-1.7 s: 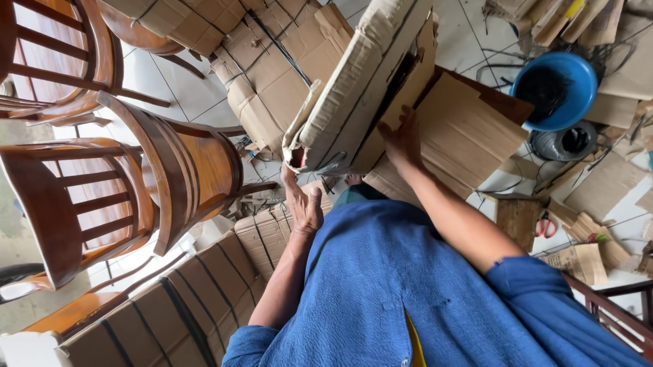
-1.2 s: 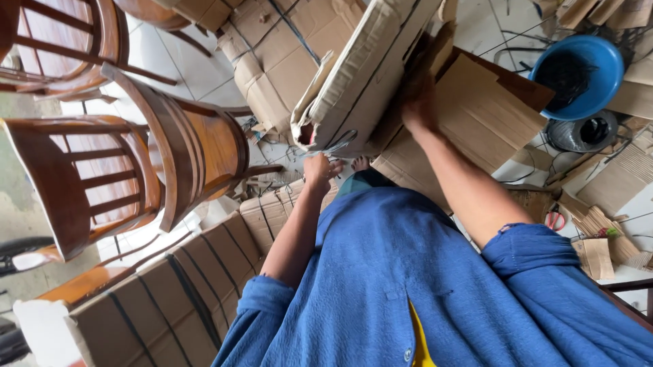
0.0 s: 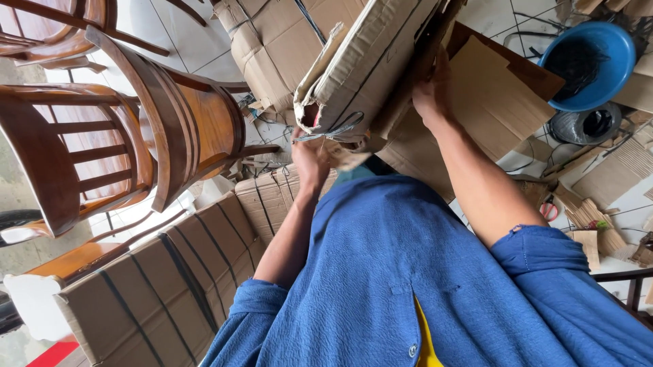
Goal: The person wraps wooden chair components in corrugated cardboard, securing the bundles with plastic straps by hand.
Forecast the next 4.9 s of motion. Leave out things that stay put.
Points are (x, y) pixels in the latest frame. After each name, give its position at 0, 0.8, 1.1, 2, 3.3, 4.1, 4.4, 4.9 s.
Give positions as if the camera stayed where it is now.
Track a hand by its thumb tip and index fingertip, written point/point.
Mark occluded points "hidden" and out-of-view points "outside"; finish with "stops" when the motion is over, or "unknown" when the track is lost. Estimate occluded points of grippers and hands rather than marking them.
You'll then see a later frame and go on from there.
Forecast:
folded brown cardboard sheet: (413, 73) (418, 73) (422, 85) (473, 110) (448, 122) (415, 72) stops
left hand: (321, 149)/(313, 133) (348, 146)/(340, 162) (384, 159)/(375, 147) (417, 160)/(412, 170) (385, 155)/(383, 134) (357, 148)/(356, 137) (362, 157)/(352, 159) (362, 153)/(357, 154)
right hand: (416, 62)/(419, 42) (409, 77)/(410, 66) (422, 103)/(426, 91) (501, 141)/(499, 141) (516, 109)/(503, 110) (429, 57)/(460, 28) (411, 71)/(432, 43) (411, 101)/(423, 82)

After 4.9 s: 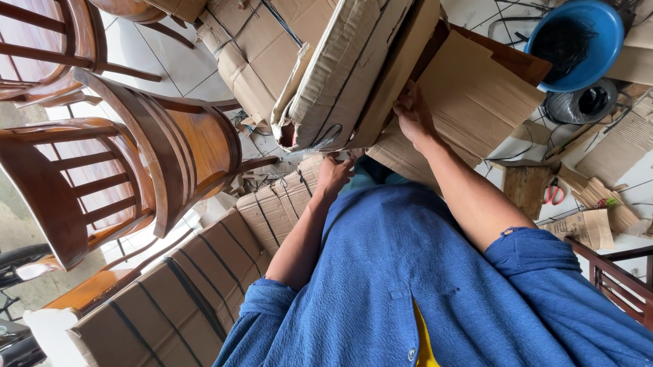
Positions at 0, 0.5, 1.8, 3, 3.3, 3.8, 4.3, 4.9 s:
gray plastic strap: hidden hidden hidden (388, 251) (388, 237) (400, 273) (431, 277) (439, 237)
left hand: (353, 157)/(348, 158) (352, 176)/(358, 177) (426, 299)/(428, 295) (449, 314)/(451, 313) (449, 314)/(451, 312) (432, 312)/(416, 311) (418, 275)/(421, 272) (445, 250)/(434, 221)
right hand: (397, 100)/(406, 80) (417, 135)/(423, 123) (474, 224)/(469, 216) (382, 248)/(378, 243) (382, 238)/(380, 231) (409, 278)/(406, 274) (435, 282)/(444, 289) (443, 237)/(448, 249)

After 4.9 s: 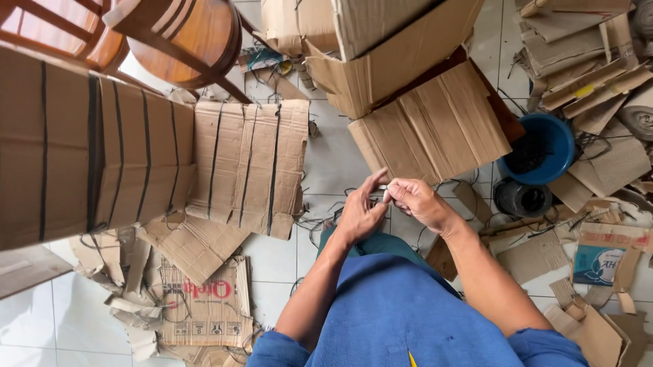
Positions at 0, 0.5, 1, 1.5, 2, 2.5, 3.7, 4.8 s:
gray plastic strap: (385, 189) (401, 109) (373, 85) (389, 24) (391, 21) outside outside outside
left hand: (382, 207)/(386, 175) (336, 122)/(336, 131) (366, 93)/(366, 103) (331, 58)/(336, 76) (327, 76)/(330, 87) (287, 18)/(289, 33) outside/(323, 1) (300, 18)/(305, 30)
right hand: (390, 186)/(387, 202) (463, 102)/(452, 113) (384, 76)/(381, 97) outside outside outside outside outside

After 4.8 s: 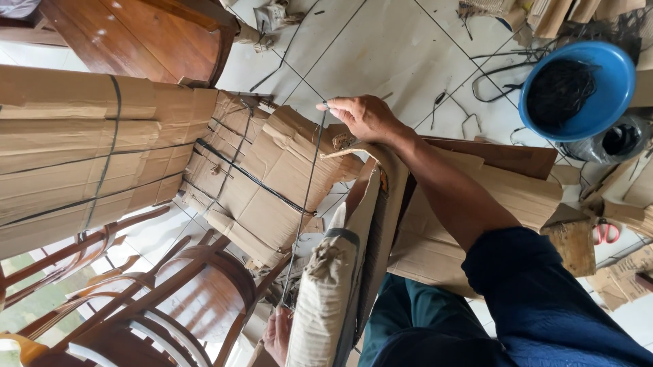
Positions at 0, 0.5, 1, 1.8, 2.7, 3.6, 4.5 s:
folded brown cardboard sheet: (386, 219) (386, 219) (386, 219) (386, 219) (386, 219) (374, 318) (362, 304)
gray plastic strap: (305, 204) hidden hidden (322, 273) (324, 275) hidden hidden
left hand: (275, 312)/(287, 312) (279, 363)/(282, 363) (289, 297)/(291, 291) (313, 322)/(317, 318) (312, 295)/(322, 298) (308, 291)/(316, 292) (335, 290)/(343, 285)
right hand: (333, 109)/(322, 105) (405, 166)/(397, 147) (392, 195)/(387, 189) (378, 242)/(380, 232) (383, 268)/(389, 258) (367, 316)/(377, 304) (368, 312)/(380, 302)

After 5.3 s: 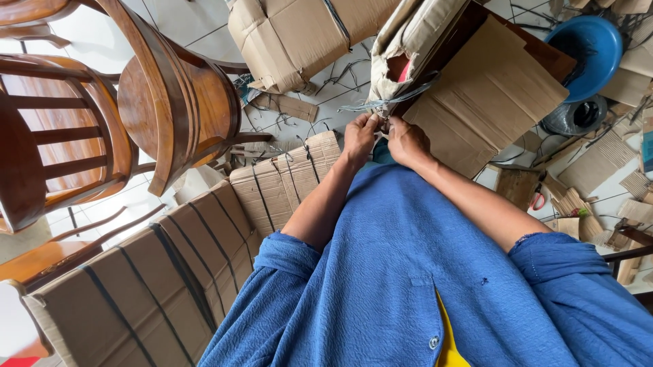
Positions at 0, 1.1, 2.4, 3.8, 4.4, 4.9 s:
folded brown cardboard sheet: (393, 110) (428, 65) stops
gray plastic strap: (381, 124) (394, 131) (400, 115) (421, 128) (378, 118) hidden
left hand: (376, 114)/(383, 118) (393, 120)/(395, 127) (403, 114)/(401, 123) (380, 123)/(382, 129) (360, 117)/(359, 116) (372, 99)/(374, 105)
right hand: (390, 129)/(385, 130) (390, 153)/(390, 153) (409, 106)/(407, 109) (423, 99)/(420, 110) (386, 115)/(386, 124) (402, 102)/(400, 108)

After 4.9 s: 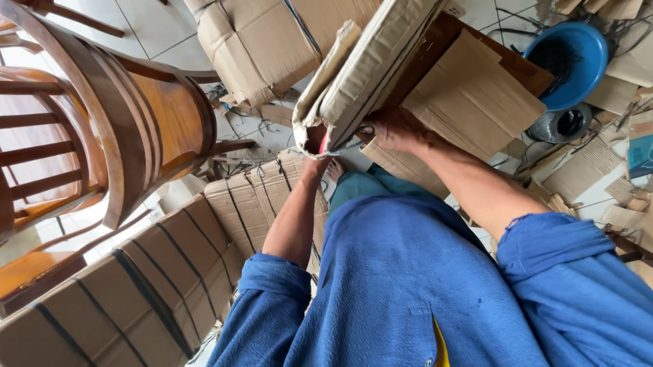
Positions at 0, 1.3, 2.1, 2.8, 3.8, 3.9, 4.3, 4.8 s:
gray plastic strap: hidden (348, 153) (347, 154) (357, 149) (348, 137) (348, 138) (350, 143) (349, 144)
left hand: (337, 122)/(339, 128) (345, 145)/(346, 152) (348, 149)/(347, 150) (348, 142)/(353, 151) (345, 142)/(348, 144) (346, 142)/(349, 144) (353, 144)/(356, 145) (344, 149)/(340, 143)
right hand: (367, 126)/(366, 132) (352, 174)/(344, 171) (354, 172)/(344, 169) (365, 148)/(363, 149) (352, 136)/(351, 136) (351, 136)/(348, 138) (349, 141)/(348, 143) (362, 135)/(354, 139)

